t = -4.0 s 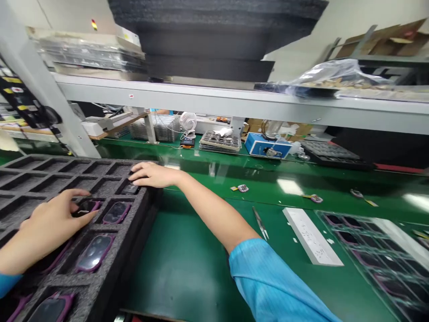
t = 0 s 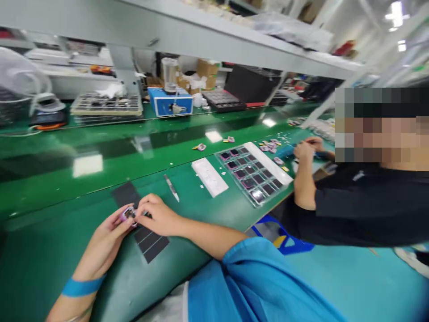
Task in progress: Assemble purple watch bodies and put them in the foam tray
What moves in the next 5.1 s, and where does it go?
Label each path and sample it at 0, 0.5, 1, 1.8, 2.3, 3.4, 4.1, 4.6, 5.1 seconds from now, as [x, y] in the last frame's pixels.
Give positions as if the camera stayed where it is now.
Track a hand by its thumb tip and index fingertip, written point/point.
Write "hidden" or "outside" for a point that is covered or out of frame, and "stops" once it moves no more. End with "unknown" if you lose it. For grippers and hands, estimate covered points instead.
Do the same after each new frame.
purple watch body with yellow battery: [130, 214] [114, 225] [120, 230] [124, 224] [108, 224] [108, 222] [113, 223] [123, 231] [124, 230]
left hand: [132, 218]/[131, 206] [111, 227]/[116, 211] [124, 237]/[121, 216] [133, 232]/[125, 215] [109, 226]/[109, 210] [106, 217]/[107, 211] [115, 215]/[115, 209] [129, 220]/[132, 214] [130, 222]/[131, 215]
right hand: [130, 221]/[133, 221] [194, 172]/[192, 171] [133, 222]/[132, 225] [135, 223]/[130, 229] [134, 222]/[132, 216] [135, 214]/[133, 216] [131, 220]/[129, 222] [127, 229]/[132, 220] [128, 227]/[130, 204]

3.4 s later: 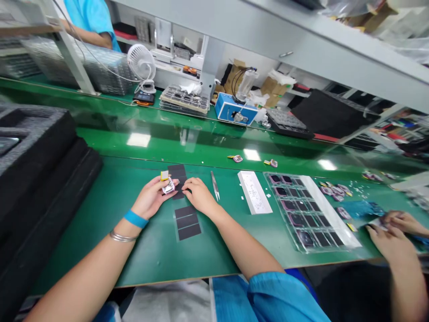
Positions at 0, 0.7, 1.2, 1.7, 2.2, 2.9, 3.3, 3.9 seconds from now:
purple watch body with yellow battery: [168, 186] [172, 188] [177, 199] [177, 198] [179, 198] [179, 193] [179, 194] [183, 205]
left hand: [169, 181]/[170, 177] [176, 183]/[176, 178] [186, 192]/[185, 189] [185, 194]/[185, 189] [187, 198]/[186, 192] [182, 194]/[185, 185] [184, 194]/[185, 186] [190, 202]/[182, 183]
right hand: [183, 191]/[181, 191] [184, 193]/[182, 194] [181, 199]/[186, 194] [181, 198]/[187, 180] [183, 190]/[182, 190] [180, 199]/[180, 182] [180, 199]/[178, 182] [184, 197]/[178, 196]

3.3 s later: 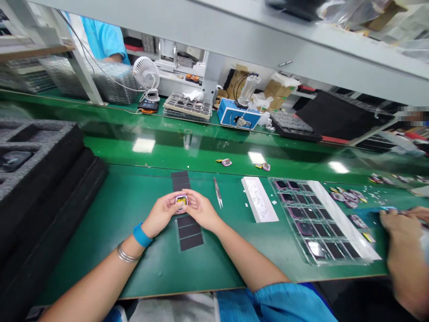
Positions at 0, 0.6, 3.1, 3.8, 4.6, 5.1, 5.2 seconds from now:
purple watch body with yellow battery: [181, 203] [185, 213] hidden hidden hidden hidden hidden
purple watch body with yellow battery: [227, 162] [227, 162] [211, 161] [196, 213] [190, 204] [194, 202] [194, 201]
left hand: [185, 203]/[187, 194] [191, 211]/[184, 191] unknown
right hand: [182, 207]/[180, 190] [186, 206]/[181, 205] [210, 156]/[212, 158] [191, 203]/[188, 196] [187, 207]/[188, 206] stops

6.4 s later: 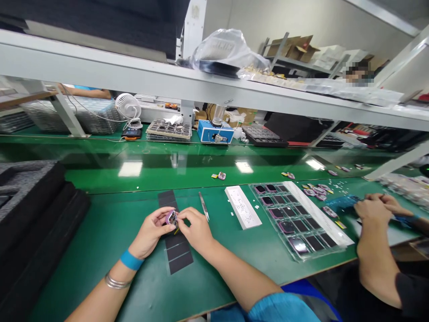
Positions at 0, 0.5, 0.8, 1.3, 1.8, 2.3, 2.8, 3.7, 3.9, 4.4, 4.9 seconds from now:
purple watch body with yellow battery: [172, 218] [161, 211] [173, 223] [168, 223] [157, 216] [158, 216] [157, 216] [166, 225] [166, 225] [168, 225] [171, 222]
left hand: [175, 226]/[173, 210] [162, 213]/[161, 198] [173, 223]/[175, 212] [171, 218]/[172, 214] [159, 211]/[161, 207] [160, 211]/[162, 207] [160, 211]/[161, 207] [172, 218]/[173, 214] [173, 219]/[173, 214] [174, 219]/[175, 213] [177, 225]/[177, 215]
right hand: [179, 218]/[175, 222] [175, 219]/[176, 217] [181, 215]/[177, 209] [177, 212]/[173, 206] [168, 222]/[167, 220] [171, 217]/[171, 217] [168, 218]/[168, 222] [169, 225]/[177, 216] [169, 226]/[175, 217] [173, 218]/[175, 213] [174, 215]/[173, 213]

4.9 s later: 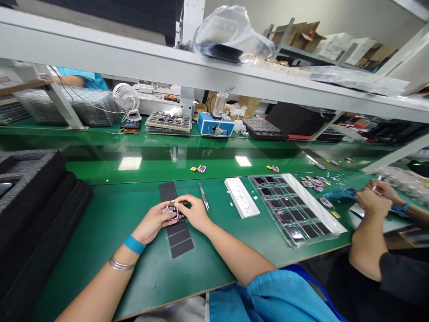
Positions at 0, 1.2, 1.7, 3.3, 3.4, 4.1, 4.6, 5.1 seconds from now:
purple watch body with yellow battery: [202, 168] [202, 168] [202, 168] [176, 197] [167, 218] [180, 207] [181, 209] [181, 202]
right hand: [176, 204]/[174, 203] [174, 220]/[170, 203] [173, 217]/[170, 202] [184, 195]/[181, 183] [179, 208]/[172, 198] [178, 210]/[177, 208] [173, 215]/[176, 213] [216, 185]/[213, 186]

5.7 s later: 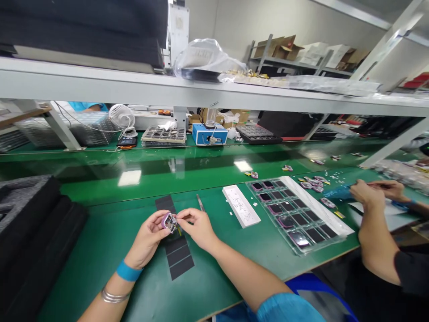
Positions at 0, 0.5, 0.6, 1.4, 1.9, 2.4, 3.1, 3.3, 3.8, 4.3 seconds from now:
purple watch body with yellow battery: [169, 223] [172, 222] [171, 221] [168, 220] [175, 232] [167, 229] [154, 220] [153, 220] [165, 229] [166, 230]
left hand: [171, 228]/[169, 212] [175, 229]/[172, 213] [174, 227]/[171, 212] [167, 222]/[167, 210] [174, 231]/[177, 220] [171, 223]/[171, 221] [154, 216]/[154, 212] [154, 216]/[155, 212] [170, 222]/[170, 218] [172, 224]/[171, 221]
right hand: [176, 219]/[175, 220] [178, 223]/[174, 225] [177, 222]/[175, 223] [181, 216]/[180, 214] [179, 222]/[175, 216] [174, 217]/[171, 211] [163, 227]/[163, 228] [163, 227]/[162, 230] [170, 227]/[177, 223] [168, 229]/[174, 226]

